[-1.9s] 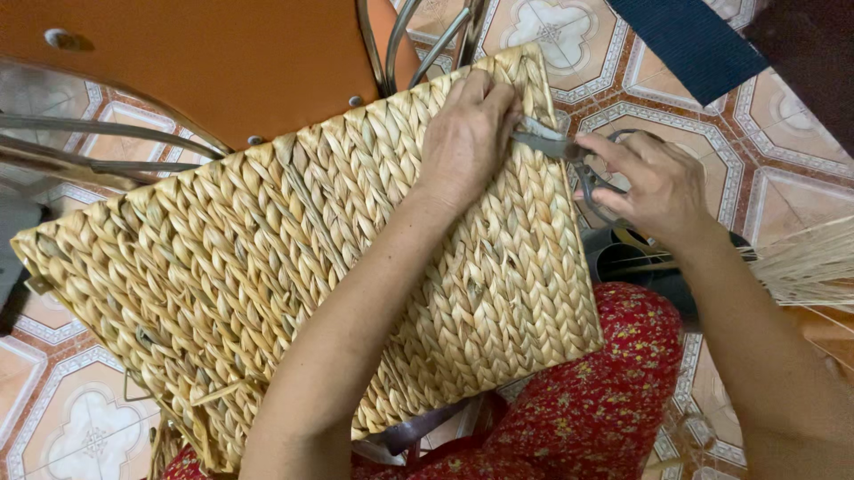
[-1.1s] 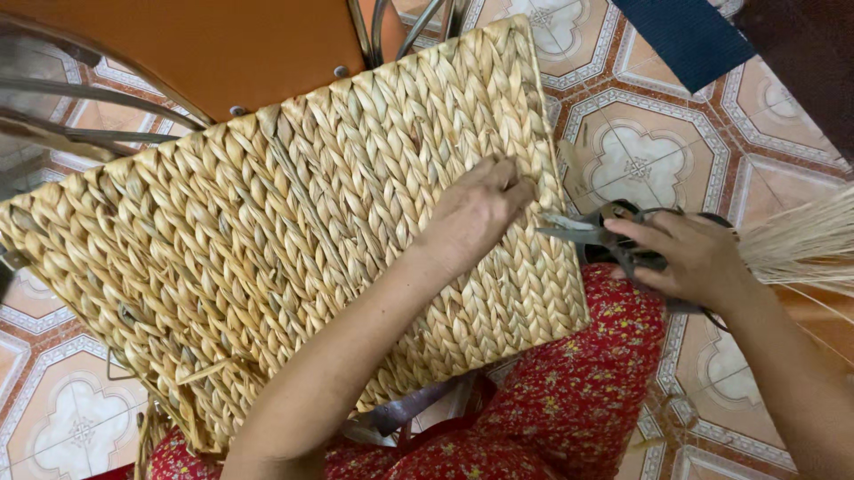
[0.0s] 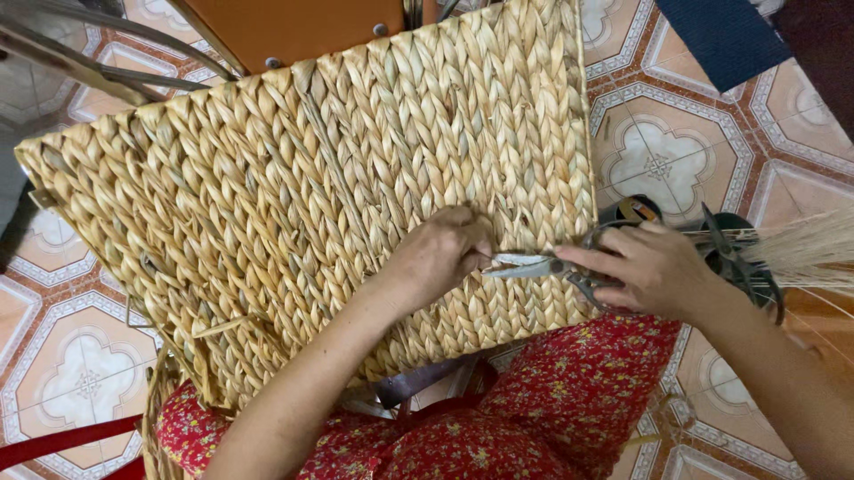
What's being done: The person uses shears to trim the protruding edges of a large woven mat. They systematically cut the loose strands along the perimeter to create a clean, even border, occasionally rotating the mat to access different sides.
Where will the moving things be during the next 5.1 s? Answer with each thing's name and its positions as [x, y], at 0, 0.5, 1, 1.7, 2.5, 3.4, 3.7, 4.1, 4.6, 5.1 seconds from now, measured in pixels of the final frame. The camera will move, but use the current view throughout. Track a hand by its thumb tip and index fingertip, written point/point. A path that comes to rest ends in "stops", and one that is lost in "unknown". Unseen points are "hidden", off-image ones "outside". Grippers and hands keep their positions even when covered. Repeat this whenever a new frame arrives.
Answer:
large woven straw mat: [354, 213] [354, 213] [331, 250] [336, 260] [337, 252] [247, 216] [178, 273] [286, 275] [327, 258] [336, 253]
metal shears: [556, 267] [569, 257] [587, 208] [631, 187] [707, 108] [742, 191] [626, 242] [684, 161] [643, 44] [579, 40]
left hand: [489, 253]/[484, 253] [386, 197]/[386, 190] [100, 274]/[49, 264] [38, 388]/[65, 366] [219, 346]/[215, 344] outside outside [205, 426]/[224, 366] [312, 388]/[351, 353] [326, 381]/[359, 353]
right hand: [592, 293]/[560, 254] [589, 292]/[580, 238] [565, 231]/[589, 196] [595, 213]/[614, 183] [624, 133]/[683, 73] [743, 145]/[768, 128] [601, 246]/[601, 227] [637, 154]/[650, 143] [592, 56]/[616, 38] [532, 61]/[553, 51]

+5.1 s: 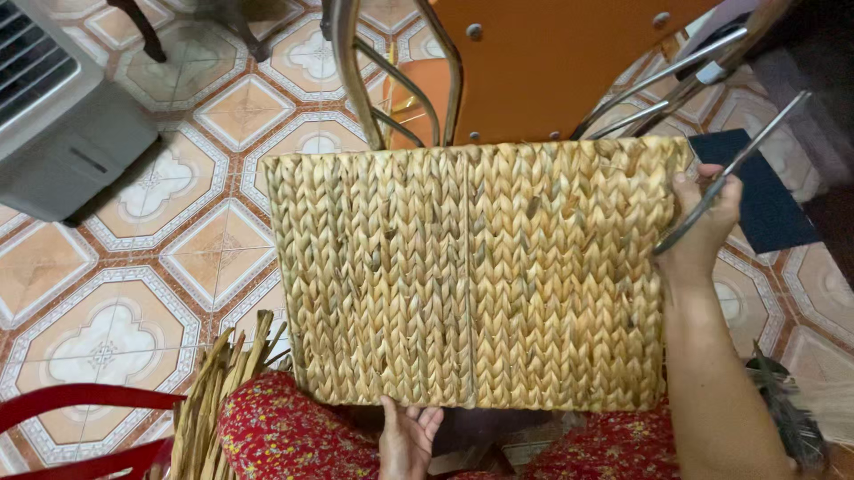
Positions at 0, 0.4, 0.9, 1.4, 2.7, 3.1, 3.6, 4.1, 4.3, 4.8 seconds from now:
large woven straw mat: [470, 280] [463, 277] [495, 254] stops
metal shears: [727, 173] [806, 185] [755, 225] [741, 213] [748, 217] [711, 209] [694, 227] [673, 220] [677, 214] [761, 255]
long yellow straw strand: [687, 220] [687, 220] [687, 220] [681, 199] [722, 191] [823, 205] [794, 169] [768, 204] [762, 199] [604, 71]
left hand: [381, 399]/[413, 385] [380, 394]/[407, 386] [530, 299]/[536, 293] [657, 157]/[642, 149] [683, 167]/[690, 160] [696, 155]/[701, 144] [676, 143]/[677, 134] [685, 162]/[686, 150] [677, 157]/[677, 145] [596, 133]/[597, 134]
right hand: [678, 178]/[699, 176] [751, 191]/[774, 183] [718, 254]/[757, 222] [719, 254]/[761, 205] [737, 258]/[768, 207] [720, 257]/[729, 204] [681, 272]/[713, 227] [648, 261]/[694, 222] [655, 255]/[695, 213] [719, 276]/[763, 247]

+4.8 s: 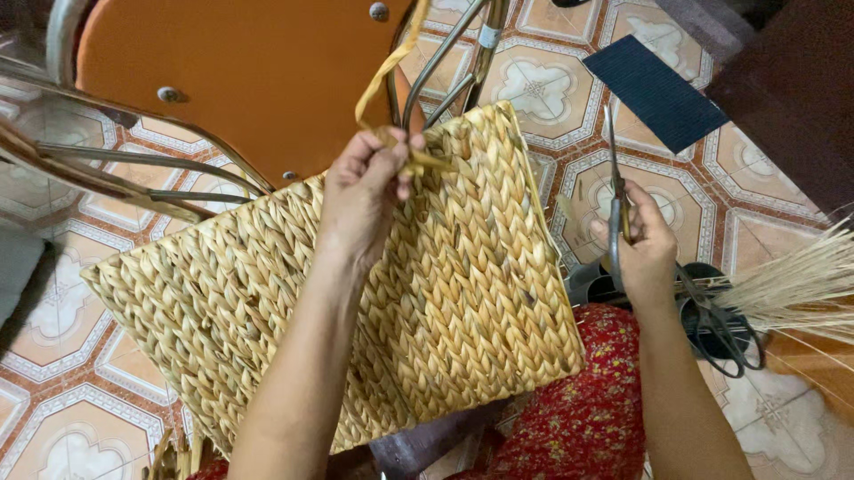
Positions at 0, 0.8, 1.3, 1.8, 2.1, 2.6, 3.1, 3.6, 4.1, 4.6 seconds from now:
metal shears: [618, 193] [602, 246] [587, 230] [548, 194] [529, 179] [520, 183] [567, 188] [531, 196] [497, 181] [491, 168]
long yellow straw strand: [380, 77] [564, 194] [551, 166] [441, 142] [480, 118] [486, 130] [373, 359] [136, 468] hidden hidden
left hand: [399, 144]/[400, 144] [543, 204]/[541, 208] [524, 201]/[526, 209] [428, 153]/[430, 159] [468, 139]/[456, 125] [480, 135]/[479, 130] [367, 383]/[377, 379] [121, 470]/[129, 471] [293, 269]/[291, 248] [414, 141]/[401, 135]
right hand: [589, 225]/[619, 183] [589, 286]/[612, 237] [576, 271]/[594, 223] [566, 238]/[565, 184] [553, 224]/[543, 168] [551, 225]/[533, 173] [559, 228]/[570, 177] [536, 239]/[541, 184] [524, 221]/[507, 167] [520, 212]/[499, 156]

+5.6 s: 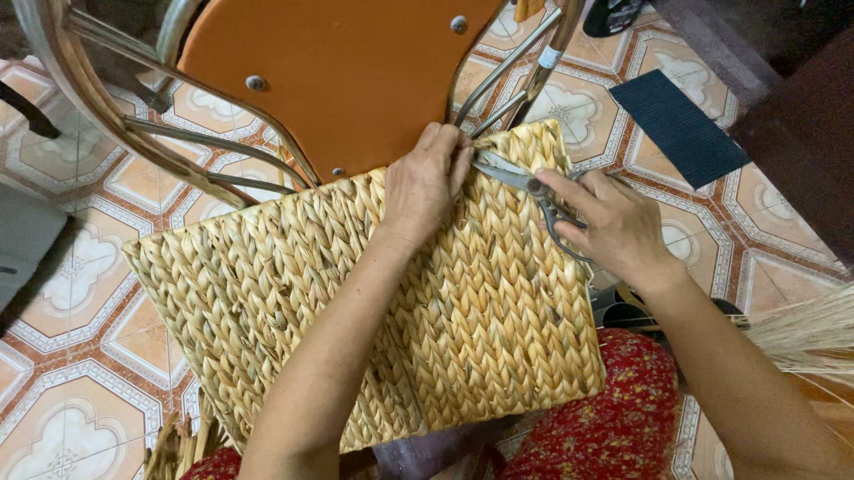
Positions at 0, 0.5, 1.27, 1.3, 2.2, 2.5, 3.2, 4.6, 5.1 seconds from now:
metal shears: [532, 184] [522, 183] [541, 235] [540, 235] [559, 228] [589, 248] [560, 263] [497, 239] [603, 237]
left hand: [469, 147]/[457, 148] [469, 141]/[458, 142] [462, 209]/[459, 207] [461, 210]/[459, 209] [446, 210]/[445, 214] [509, 230]/[498, 241] [501, 242]/[499, 245] [391, 214]/[392, 218] [174, 364]/[180, 357]
right hand: [555, 230]/[541, 176] [544, 228]/[531, 176] [570, 273]/[549, 223] [569, 274]/[546, 224] [583, 268]/[567, 220] [611, 286]/[599, 237] [593, 299]/[566, 252] [530, 277]/[504, 230] [581, 260]/[607, 222]

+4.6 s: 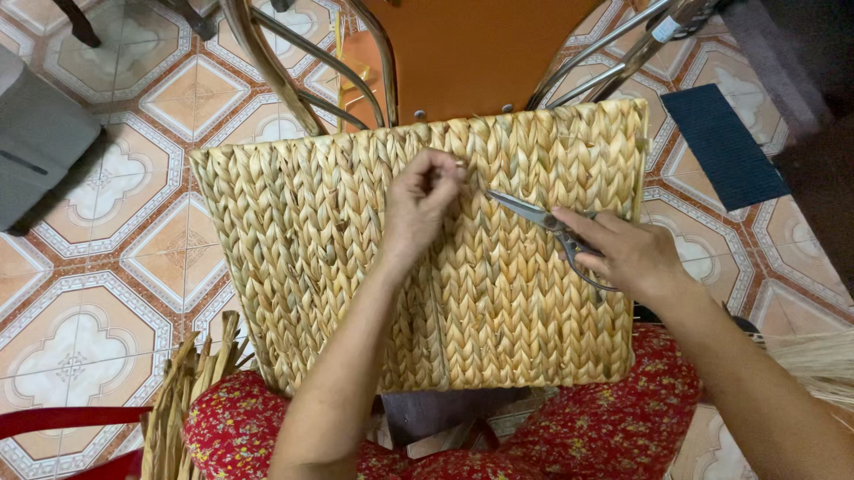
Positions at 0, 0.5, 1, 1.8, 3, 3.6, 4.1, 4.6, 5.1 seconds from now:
large woven straw mat: [430, 256] [434, 262] [444, 263] [437, 279] stops
metal shears: [548, 221] [656, 236] [655, 234] [634, 227] [457, 219] [416, 232] [449, 226] [444, 244] [452, 239]
left hand: [456, 174]/[457, 178] [214, 289]/[217, 284] [236, 313]/[261, 327] [368, 259]/[348, 239] [348, 210]/[340, 208] [350, 226]/[345, 227] [343, 234]/[345, 223] [380, 248]/[376, 236] [317, 222]/[312, 221]
right hand: [574, 264]/[558, 212] [629, 255]/[662, 222] [627, 250]/[659, 226] [614, 239]/[642, 208] [489, 252]/[463, 208] [453, 267]/[417, 225] [478, 260]/[454, 218] [486, 273]/[447, 236] [496, 269]/[458, 227]

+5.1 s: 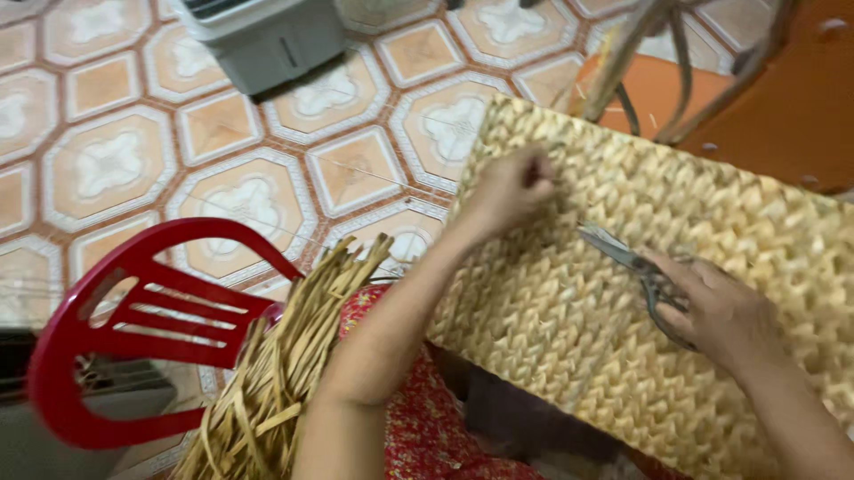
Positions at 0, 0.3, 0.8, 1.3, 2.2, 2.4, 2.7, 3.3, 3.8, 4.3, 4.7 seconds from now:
metal shears: [638, 264] [658, 262] [620, 255] [614, 249] [576, 247] [576, 247] [575, 247] [575, 252] [602, 230] [652, 222] [692, 237]
left hand: [544, 184]/[540, 181] [450, 197]/[454, 188] [540, 215]/[533, 204] [544, 225]/[535, 209] [512, 214]/[504, 212] [512, 215]/[501, 211] [512, 211]/[500, 208] [508, 194]/[502, 192] [534, 197]/[528, 194] [466, 161]/[466, 168] [506, 186]/[503, 156]
right hand: [666, 314]/[656, 257] [667, 310]/[674, 257] [636, 298]/[633, 244] [637, 292]/[632, 241] [594, 293]/[591, 240] [595, 293]/[590, 239] [594, 292]/[590, 240] [593, 295]/[589, 251] [620, 277]/[619, 224] [651, 261]/[657, 215] [680, 283]/[708, 235]

